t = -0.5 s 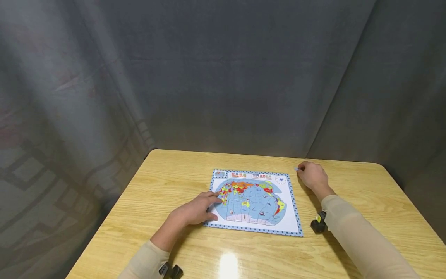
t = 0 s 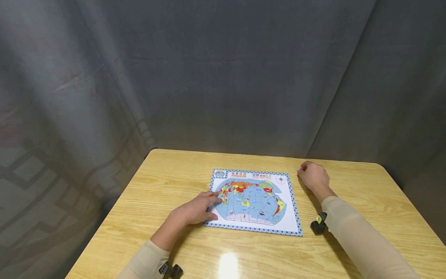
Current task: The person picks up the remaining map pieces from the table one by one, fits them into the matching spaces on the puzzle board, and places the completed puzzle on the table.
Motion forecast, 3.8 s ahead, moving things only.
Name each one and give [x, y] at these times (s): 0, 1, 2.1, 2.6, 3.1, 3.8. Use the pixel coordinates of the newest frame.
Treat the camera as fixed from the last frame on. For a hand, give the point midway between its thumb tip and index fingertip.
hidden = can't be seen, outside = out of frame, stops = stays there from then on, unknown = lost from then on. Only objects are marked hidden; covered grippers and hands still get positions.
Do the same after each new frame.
small light-blue map puzzle piece: [300, 170] [286, 177] [277, 190] [276, 190] [277, 189] hidden
right hand: [306, 170] [293, 180] [283, 195] stops

